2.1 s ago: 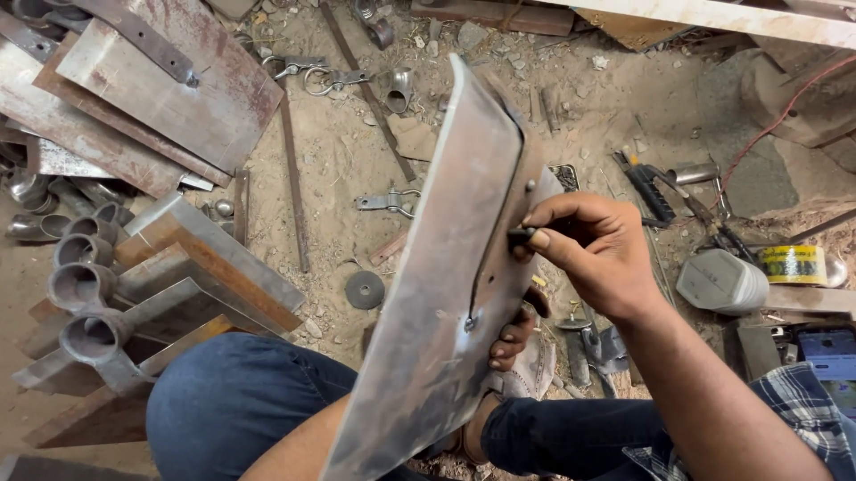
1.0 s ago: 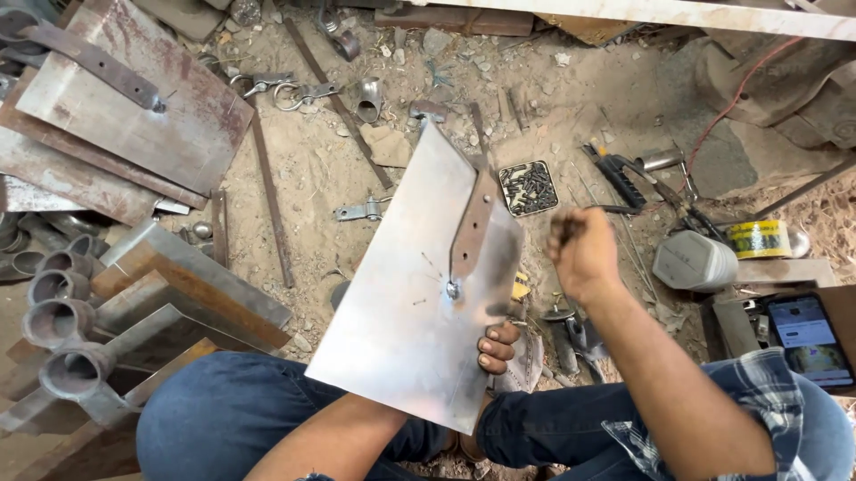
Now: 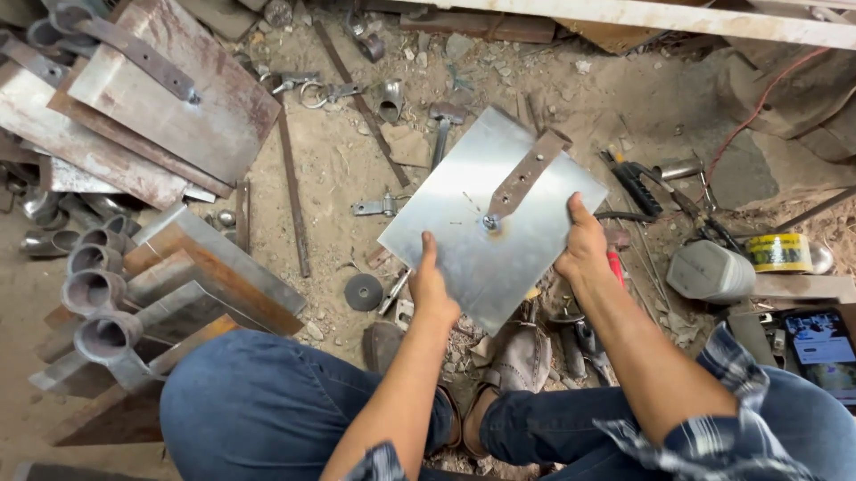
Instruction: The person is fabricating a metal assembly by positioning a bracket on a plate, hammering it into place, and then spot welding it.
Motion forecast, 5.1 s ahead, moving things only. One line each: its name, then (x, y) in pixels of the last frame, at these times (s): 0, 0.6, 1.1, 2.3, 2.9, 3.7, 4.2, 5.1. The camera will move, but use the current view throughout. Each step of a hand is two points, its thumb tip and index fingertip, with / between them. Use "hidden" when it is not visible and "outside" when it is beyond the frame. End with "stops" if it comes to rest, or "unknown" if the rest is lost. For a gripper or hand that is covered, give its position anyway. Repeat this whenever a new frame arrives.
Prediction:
steel hoe blade plate with rusty bracket: (492, 219) (470, 223) (465, 239) stops
hammer with red-banded wooden handle: (614, 266) (614, 266) (614, 266) (614, 266) (614, 266) (616, 266) (600, 238) (519, 236)
left hand: (406, 239)/(427, 247) (426, 240)/(426, 268) (421, 256)/(418, 285) (421, 260)/(423, 287) (422, 260)/(423, 288) (420, 258)/(419, 290) stops
right hand: (575, 192)/(553, 192) (572, 200)/(567, 188) (506, 181)/(507, 172) (494, 211)/(495, 203) (496, 214)/(495, 201) (603, 280)/(630, 273) (593, 236)/(587, 253) (526, 231)/(529, 242)

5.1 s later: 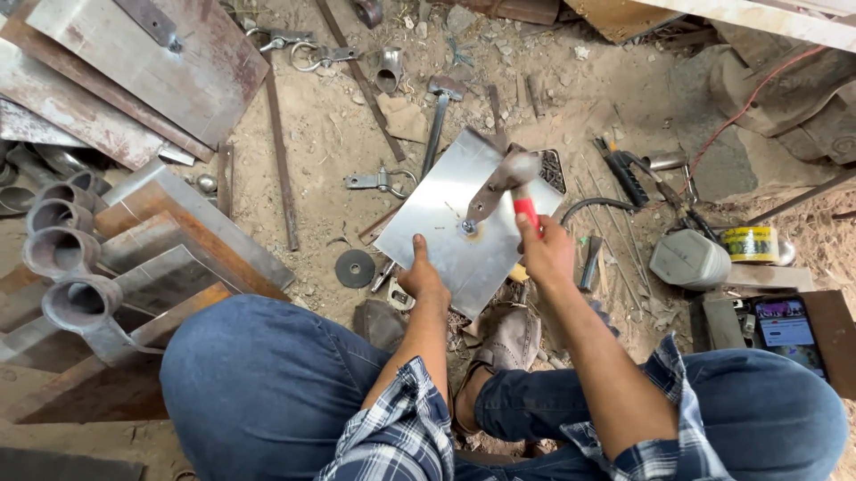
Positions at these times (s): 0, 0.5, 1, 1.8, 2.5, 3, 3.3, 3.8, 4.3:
steel hoe blade plate with rusty bracket: (468, 223) (469, 223) (470, 224) (469, 226) (465, 230) (467, 237) stops
hammer with red-banded wooden handle: (526, 214) (518, 208) (555, 197) (523, 225) (526, 213) (539, 213) (530, 234) (555, 220) (542, 228)
right hand: (534, 208)/(534, 220) (517, 211)/(531, 213) (542, 202)/(548, 211) (517, 227)/(531, 228) (523, 213)/(532, 216) (531, 220)/(546, 213) (524, 237)/(540, 237) (544, 223)/(556, 219) (544, 226)/(549, 233)

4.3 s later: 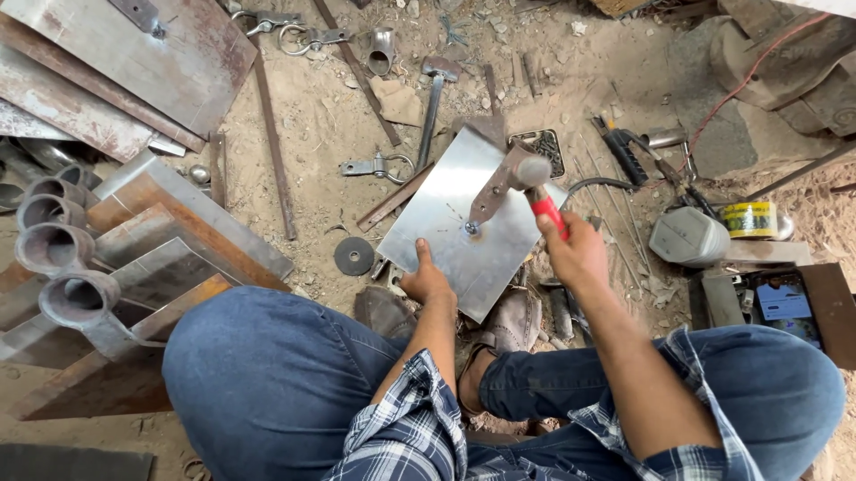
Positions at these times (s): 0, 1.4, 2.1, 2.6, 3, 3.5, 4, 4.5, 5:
hammer with red-banded wooden handle: (547, 216) (544, 217) (541, 235) (617, 215) (605, 249) stops
small dark rivet: hidden hidden hidden (519, 227) (519, 227) (523, 217) (528, 208) (520, 197) hidden
left hand: (419, 239)/(421, 265) (422, 234)/(423, 256) (426, 223)/(418, 240) (426, 227)/(426, 246) (422, 228)/(420, 247) stops
right hand: (549, 214)/(554, 221) (542, 215)/(537, 239) (530, 229)/(548, 236) (605, 217)/(622, 221) (599, 259)/(617, 256) (523, 234)/(530, 222) (521, 214)/(525, 206) (520, 197)/(520, 192) (512, 197)/(520, 194)

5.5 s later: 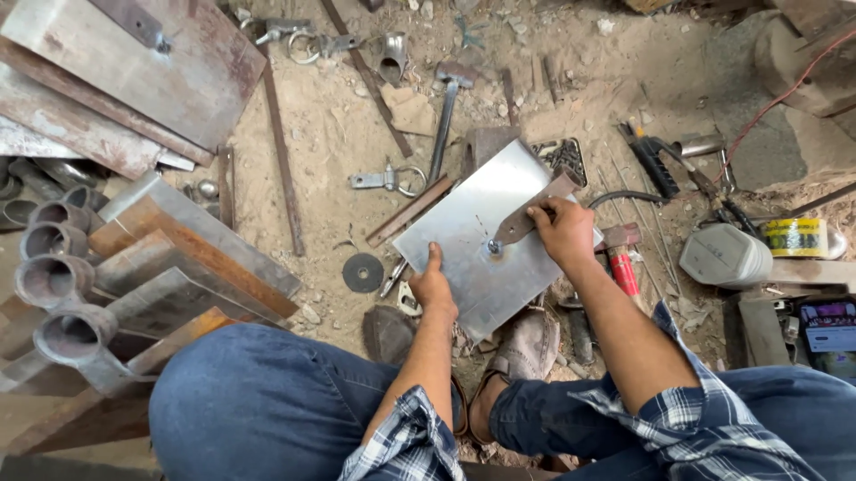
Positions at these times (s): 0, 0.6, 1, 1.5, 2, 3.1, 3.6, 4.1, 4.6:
steel hoe blade plate with rusty bracket: (496, 238) (496, 238) (497, 238) (488, 226) (480, 230) stops
hammer with red-banded wooden handle: (623, 273) (623, 273) (623, 273) (621, 274) (635, 243) (557, 214) (556, 228) (633, 258) (623, 268)
small dark rivet: hidden hidden (527, 220) (512, 197) stops
right hand: (533, 210)/(540, 206) (528, 213)/(540, 213) (538, 211)/(547, 210) (605, 286)/(639, 275) (631, 239)/(632, 259) (550, 210)/(547, 233) (548, 229)/(558, 240) (624, 258)/(644, 264) (608, 235)/(625, 223)

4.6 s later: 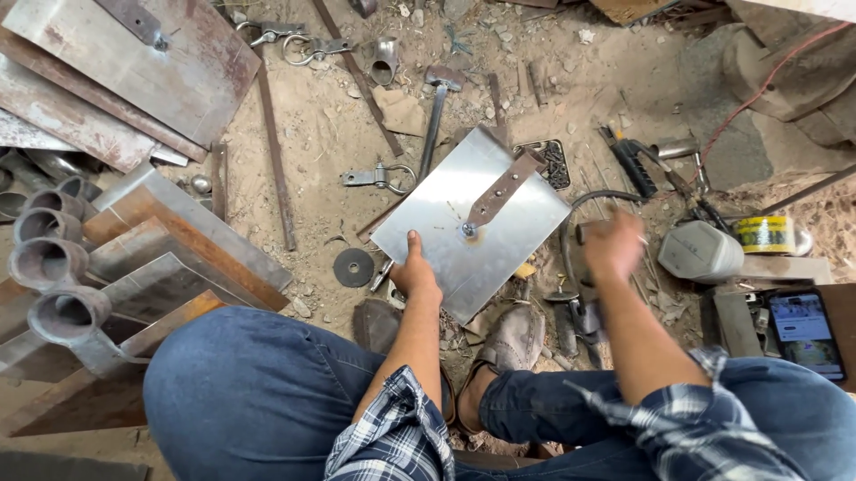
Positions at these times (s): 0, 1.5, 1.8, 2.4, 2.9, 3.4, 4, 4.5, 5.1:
steel hoe blade plate with rusty bracket: (471, 226) (547, 207) (519, 203) (489, 197) stops
left hand: (411, 231)/(403, 261) (557, 277)/(552, 253) (481, 208)/(448, 191) (454, 208)/(437, 223) (454, 201)/(437, 214) (458, 202)/(441, 208) (456, 203)/(440, 213) stops
right hand: (592, 228)/(609, 217) (632, 179)/(600, 164) (599, 186)/(579, 174) (555, 172)/(534, 162) (543, 164)/(531, 169) (542, 177)/(538, 175) (570, 171)/(574, 166) (501, 174)/(496, 161) (498, 179)/(488, 162)

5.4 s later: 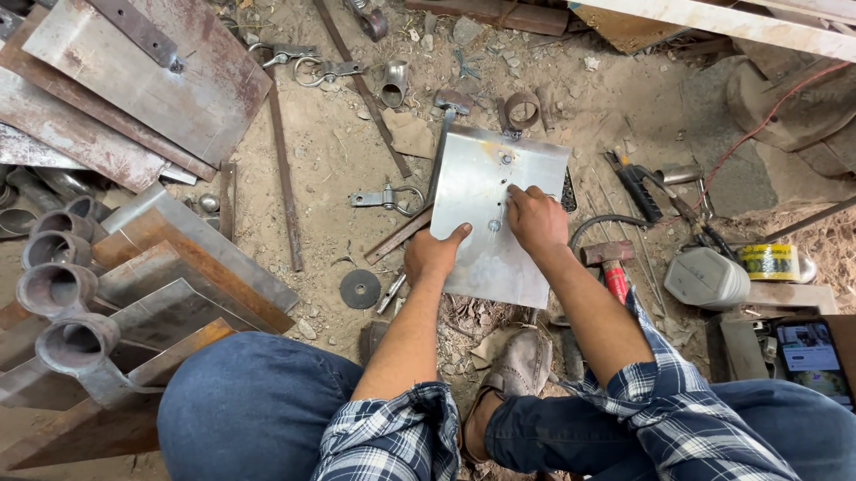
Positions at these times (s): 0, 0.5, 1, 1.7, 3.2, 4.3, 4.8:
right hand: (512, 201)/(509, 189) (510, 200)/(508, 185) (510, 195)/(517, 166) (571, 177)/(571, 168) (561, 201)/(562, 198) (513, 176)/(511, 171) (510, 190)/(507, 175)

